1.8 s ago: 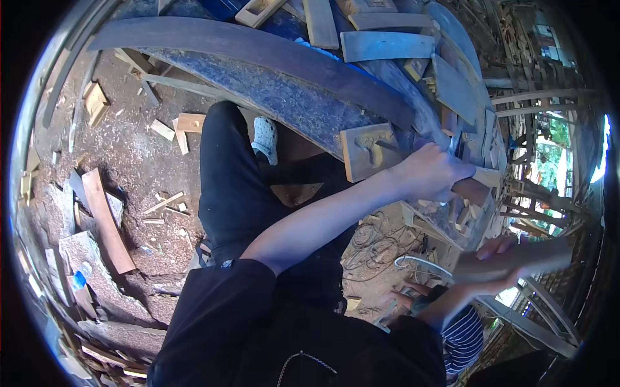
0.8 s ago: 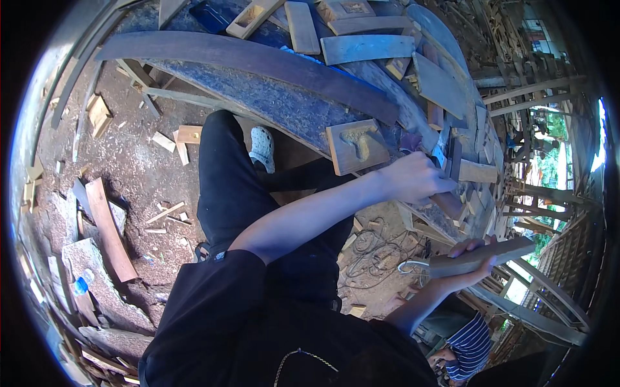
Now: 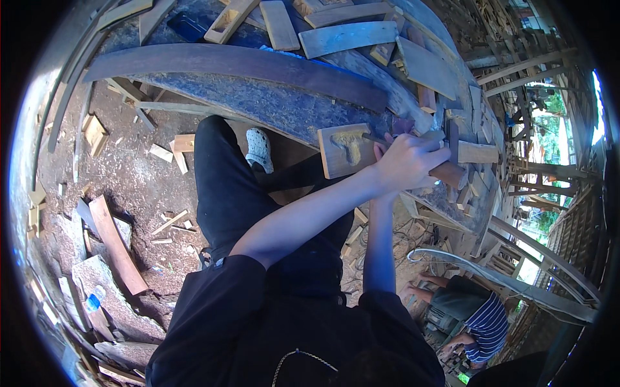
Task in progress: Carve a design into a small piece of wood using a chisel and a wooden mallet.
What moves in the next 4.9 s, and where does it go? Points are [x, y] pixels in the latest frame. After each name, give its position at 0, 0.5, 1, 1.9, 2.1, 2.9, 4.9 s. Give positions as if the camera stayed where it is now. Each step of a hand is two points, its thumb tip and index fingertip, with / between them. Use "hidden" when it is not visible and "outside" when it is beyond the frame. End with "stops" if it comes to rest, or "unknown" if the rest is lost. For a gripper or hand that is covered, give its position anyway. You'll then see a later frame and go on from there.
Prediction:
chisel with round wooden handle: [421, 161] [419, 158] [408, 134] [396, 106] [400, 116] [422, 144] [374, 85]
flat wooden plank mallet: [412, 143] [406, 118] [413, 107] [500, 147] [494, 146] [520, 224] [469, 142]
small square carved wood block: [347, 150] [350, 139] stops
left hand: [432, 178]/[437, 159] [433, 175]/[434, 150] [430, 145]/[425, 125] [423, 111]/[415, 100] [428, 125]/[427, 109] [438, 155]/[443, 138] [399, 93]/[396, 87]
right hand: [405, 158]/[397, 137] [409, 134]/[400, 120] [409, 127]/[400, 118] [492, 128]/[489, 113] [471, 181]/[491, 144] [501, 214]/[505, 194] [448, 182]/[476, 148]

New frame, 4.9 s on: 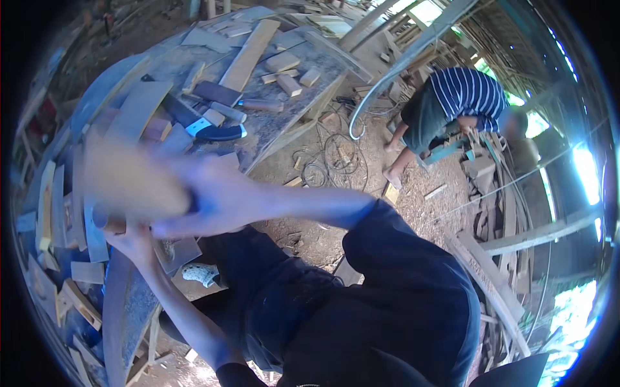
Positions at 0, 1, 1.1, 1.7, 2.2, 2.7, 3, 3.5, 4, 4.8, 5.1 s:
chisel with round wooden handle: [118, 230] [172, 174] [174, 177] [166, 197] [180, 226] [149, 335] [169, 325] [154, 340] [152, 327] [160, 344] outside
flat wooden plank mallet: [136, 182] [259, 109] [277, 54] [292, 199] [283, 208] [186, 230] [173, 258] [140, 284] [140, 281] [119, 251] [123, 252]
small square carved wood block: [177, 252] [177, 252] [177, 252] [177, 252] [177, 252] [162, 271] [155, 292] [140, 320] [136, 315] [142, 325] [142, 325]
left hand: [126, 200]/[121, 203] [187, 161]/[172, 151] [188, 164]/[176, 153] [179, 186]/[165, 176] [200, 220]/[187, 207] [141, 318]/[136, 324] [161, 312]/[164, 314] [146, 331]/[152, 336] [149, 320]/[155, 324] [155, 336]/[162, 335] outside
right hand: [172, 222]/[155, 148] [243, 103]/[229, 75] [264, 71]/[246, 43] [281, 197]/[282, 192] [278, 219]/[276, 208] [175, 245]/[170, 227] [166, 279]/[159, 256] [143, 304]/[133, 284] [142, 302]/[134, 284] [120, 265]/[98, 233] [226, 243]/[230, 241]

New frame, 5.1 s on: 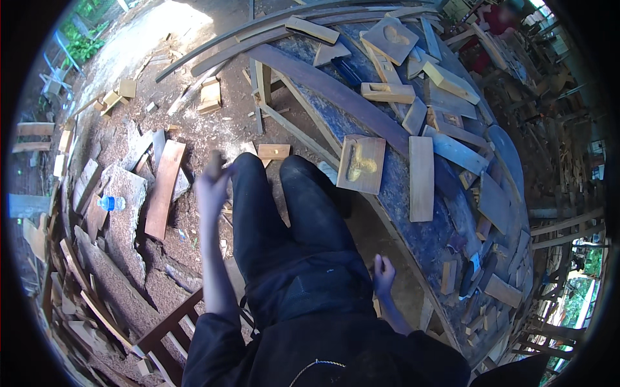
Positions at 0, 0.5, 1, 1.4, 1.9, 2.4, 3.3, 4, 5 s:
chisel with round wooden handle: [214, 169] hidden hidden hidden [198, 229] [222, 214] [342, 122] [383, 127] [404, 127]
flat wooden plank mallet: [421, 179] [421, 179] [421, 179] [421, 179] [421, 179] [420, 176] [400, 167] [410, 179] [527, 147]
brown wooden chair: [176, 334] [204, 303] [235, 341] [259, 350] [258, 335] stops
left hand: [231, 165]/[226, 162] [221, 276]/[214, 281] [252, 290]/[250, 296] [261, 300]/[262, 303] [210, 227]/[199, 229] [224, 181]/[224, 193] [365, 105]/[351, 117] [407, 119]/[396, 110] [423, 124]/[411, 118]
right hand: [375, 259]/[375, 263] [374, 313]/[366, 319] [389, 283]/[380, 291] [381, 258]/[371, 265] [388, 256]/[380, 247] [412, 196]/[433, 180] [394, 190]/[417, 161] [402, 183]/[411, 154] [494, 142]/[499, 111]

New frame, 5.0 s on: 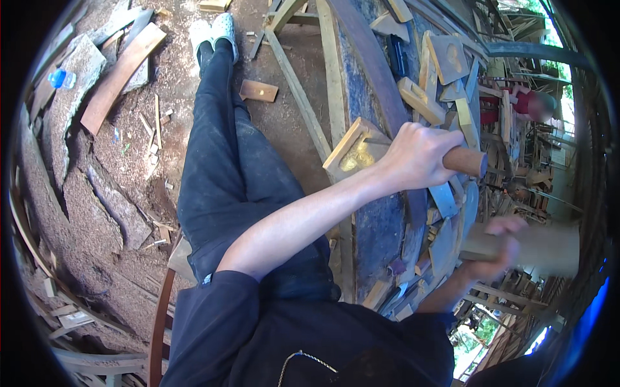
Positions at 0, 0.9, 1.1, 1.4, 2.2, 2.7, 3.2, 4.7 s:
chisel with round wooden handle: [434, 155] [418, 189] [412, 185] [362, 91] [406, 121] [398, 126] hidden [405, 113]
flat wooden plank mallet: [521, 248] [494, 242] [463, 233] [409, 203] [482, 204] [468, 146] [455, 170] [472, 207]
left hand: [453, 165]/[448, 152] [426, 203]/[434, 194] [432, 193]/[427, 181] [392, 81]/[380, 91] [431, 125]/[423, 118] [428, 123]/[422, 114] [428, 134]/[423, 119] [432, 117]/[426, 108]
right hand: [505, 229]/[517, 202] [487, 235]/[491, 227] [456, 228]/[462, 219] [401, 198]/[411, 186] [473, 219]/[488, 176] [474, 184]/[527, 126] [444, 215]/[512, 153] [471, 210]/[482, 189]

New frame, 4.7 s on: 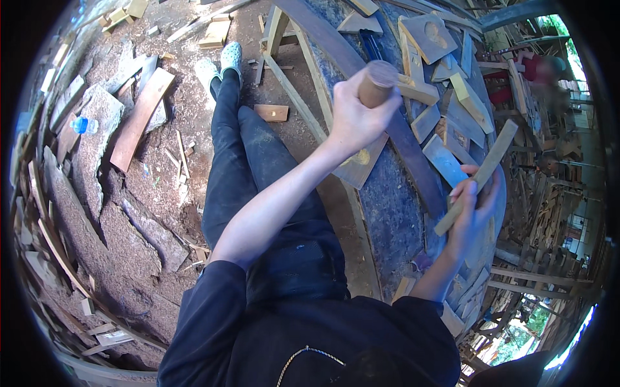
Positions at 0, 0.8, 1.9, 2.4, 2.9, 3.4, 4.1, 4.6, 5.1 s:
chisel with round wooden handle: [372, 97] [410, 128] [422, 143] [427, 157] [359, 91] [353, 84] [414, 145] [420, 183] [335, 82]
flat wooden plank mallet: [478, 178] [479, 149] [514, 200] [513, 235] [467, 198] [416, 181] [475, 187] [517, 235] [453, 203]
left hand: [398, 92]/[392, 86] [436, 133]/[422, 120] [445, 152]/[438, 135] [445, 173]/[445, 157] [389, 79]/[381, 79] [378, 81]/[372, 83] [436, 153]/[428, 139] [439, 195]/[439, 187] [362, 73]/[357, 81]
right hand: [473, 179]/[486, 157] [490, 175]/[511, 132] [502, 201]/[510, 186] [528, 234]/[521, 206] [468, 205]/[462, 177] [415, 186]/[411, 170] [452, 218]/[483, 175] [524, 238]/[521, 204] [453, 199]/[446, 184]

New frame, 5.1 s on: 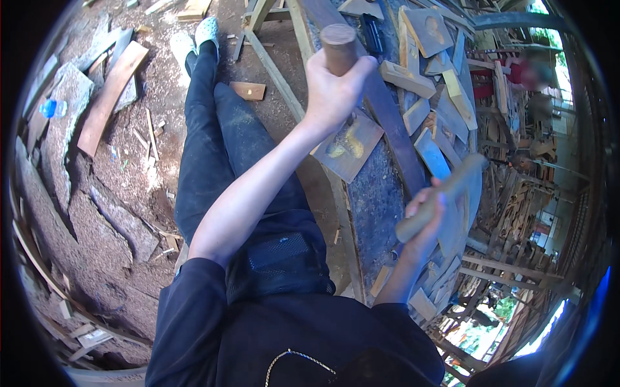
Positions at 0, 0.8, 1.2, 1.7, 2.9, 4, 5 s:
chisel with round wooden handle: [339, 66] [367, 84] [399, 116] [418, 142] [394, 101] [362, 91] [413, 159]
flat wooden plank mallet: [441, 198] [372, 180] [542, 243] [478, 191] [469, 234] [409, 187] [537, 275]
left hand: [371, 60]/[363, 68] [394, 82]/[388, 82] [431, 125]/[426, 110] [437, 157]/[435, 140] [421, 108]/[417, 99] [396, 85]/[382, 91] [430, 172]/[425, 159]
right hand: [443, 196]/[433, 179] [365, 180]/[369, 174] [532, 254]/[543, 206] [520, 240]/[525, 201] [476, 236]/[470, 216] [410, 193]/[404, 179] [536, 294]/[550, 246]

